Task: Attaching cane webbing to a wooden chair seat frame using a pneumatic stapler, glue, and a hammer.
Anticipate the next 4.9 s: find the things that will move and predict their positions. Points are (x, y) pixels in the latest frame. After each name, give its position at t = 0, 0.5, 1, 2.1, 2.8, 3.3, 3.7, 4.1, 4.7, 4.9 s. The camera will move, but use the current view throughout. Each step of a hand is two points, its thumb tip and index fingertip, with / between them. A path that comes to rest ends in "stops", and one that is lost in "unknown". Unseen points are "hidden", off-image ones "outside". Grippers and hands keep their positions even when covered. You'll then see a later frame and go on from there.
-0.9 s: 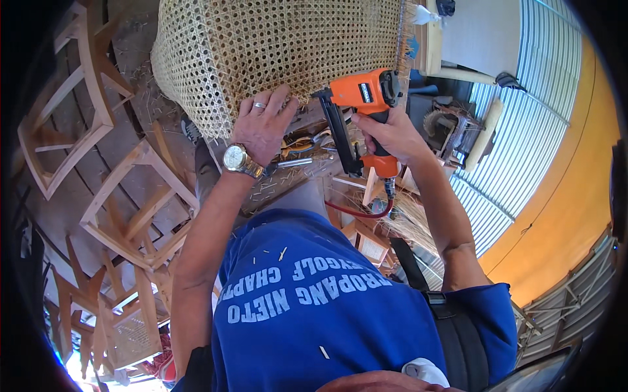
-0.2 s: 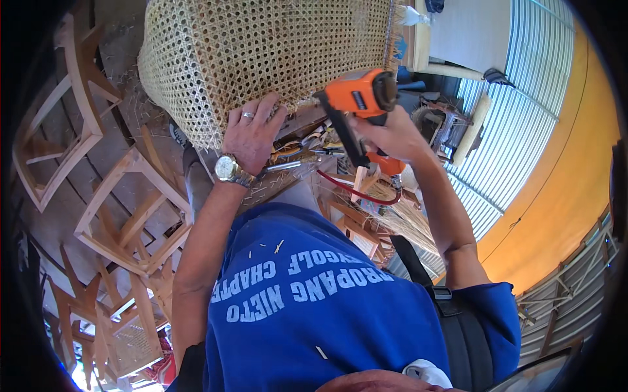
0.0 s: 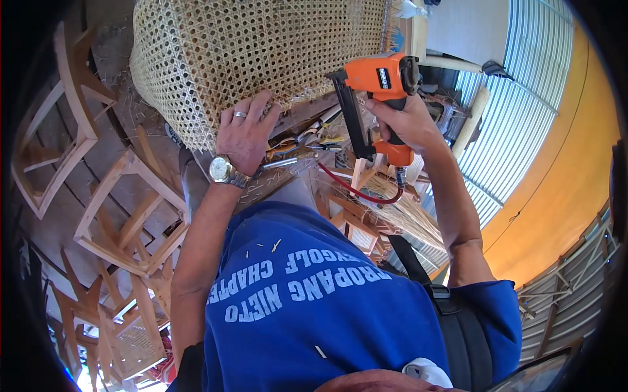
orange pneumatic stapler: (380, 94) (362, 98) (354, 98) (344, 105) (366, 101) (365, 101) (360, 100) (358, 100) (383, 97) (377, 98)
left hand: (265, 123)/(275, 105) (264, 126)/(274, 107) (264, 125)/(274, 107) (265, 123)/(275, 106) (295, 108)/(302, 95) (294, 110)/(301, 96) (293, 110)/(300, 96) (294, 110)/(301, 97) (300, 109)/(304, 95) (309, 106)/(315, 94)
right hand: (365, 105)/(370, 107) (353, 110)/(357, 112) (348, 115)/(345, 108) (336, 124)/(335, 111) (354, 113)/(356, 111) (356, 112)/(354, 111) (353, 114)/(348, 105) (352, 115)/(348, 111) (373, 107)/(376, 108) (369, 109)/(373, 110)

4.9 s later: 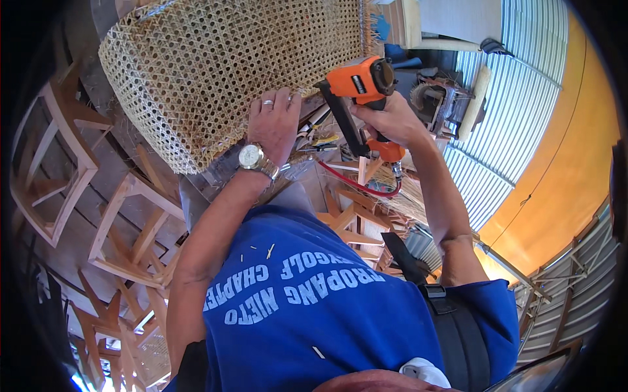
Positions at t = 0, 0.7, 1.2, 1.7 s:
orange pneumatic stapler: (360, 96) (349, 95) (355, 95) (369, 85)
right hand: (352, 109)/(357, 109) (345, 110)/(345, 104) (349, 110)/(351, 107) (360, 100)/(364, 101)

